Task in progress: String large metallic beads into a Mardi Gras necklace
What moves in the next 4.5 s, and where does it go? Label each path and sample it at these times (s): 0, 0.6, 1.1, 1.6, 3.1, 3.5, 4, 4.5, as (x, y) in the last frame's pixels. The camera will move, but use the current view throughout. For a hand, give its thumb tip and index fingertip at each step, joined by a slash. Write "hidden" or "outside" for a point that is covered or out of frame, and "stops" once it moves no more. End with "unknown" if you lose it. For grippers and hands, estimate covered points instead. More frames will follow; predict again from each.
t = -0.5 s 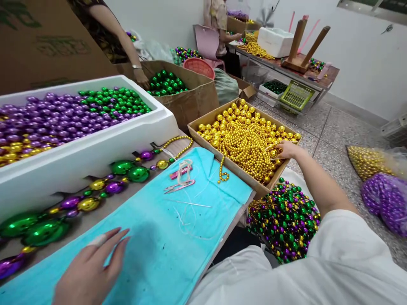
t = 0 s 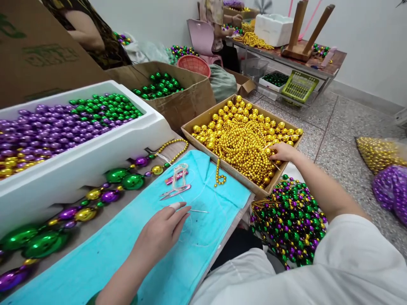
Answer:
handful of large gold beads: hidden hidden hidden hidden (255, 144) (257, 148) (209, 160) (111, 247)
left hand: (187, 217)/(190, 208) (195, 214)/(197, 207) (196, 213)/(200, 207) (235, 166)/(240, 158) (263, 144)/(262, 145) (257, 134)/(262, 139) (196, 155)/(206, 150) (88, 266)/(99, 247)
right hand: (269, 159)/(267, 152) (265, 152)/(264, 140) (264, 145)/(262, 139) (261, 144)/(260, 138) (273, 138)/(277, 139) (261, 138)/(258, 137) (220, 142)/(211, 133) (193, 155)/(194, 150)

